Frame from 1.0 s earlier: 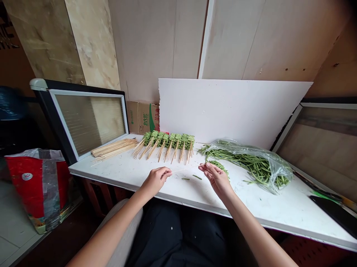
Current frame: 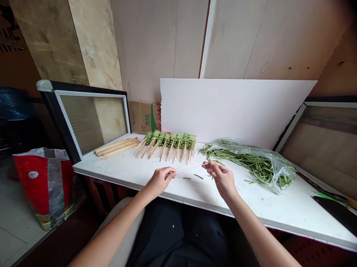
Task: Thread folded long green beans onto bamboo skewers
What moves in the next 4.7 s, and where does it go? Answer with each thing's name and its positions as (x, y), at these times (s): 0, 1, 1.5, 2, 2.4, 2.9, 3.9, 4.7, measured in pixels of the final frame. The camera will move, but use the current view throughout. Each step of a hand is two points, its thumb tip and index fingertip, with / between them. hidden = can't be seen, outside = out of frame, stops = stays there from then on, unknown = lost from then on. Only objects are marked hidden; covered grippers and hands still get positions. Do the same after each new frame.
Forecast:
thin bamboo skewer: (190, 168) (187, 170) (190, 169) (186, 174) (186, 173) (180, 166) (183, 169) (183, 170)
short green bean piece: (209, 161) (207, 162) (209, 161) (197, 170) (197, 169) (188, 162) (191, 166) (191, 167)
short green bean piece: (199, 177) (199, 177) (199, 177) (199, 177) (199, 177) (199, 177) (209, 161) (209, 162)
left hand: (175, 174)/(176, 175) (164, 178)/(173, 177) (171, 174)/(175, 176) (167, 181)/(176, 181) (174, 177)/(178, 179) (168, 172)/(171, 174) stops
right hand: (211, 162)/(208, 163) (209, 164)/(206, 164) (210, 163)/(208, 163) (198, 170)/(196, 172) (198, 170)/(196, 172) (200, 172)/(199, 170) (212, 162)/(208, 164) (211, 162)/(208, 163)

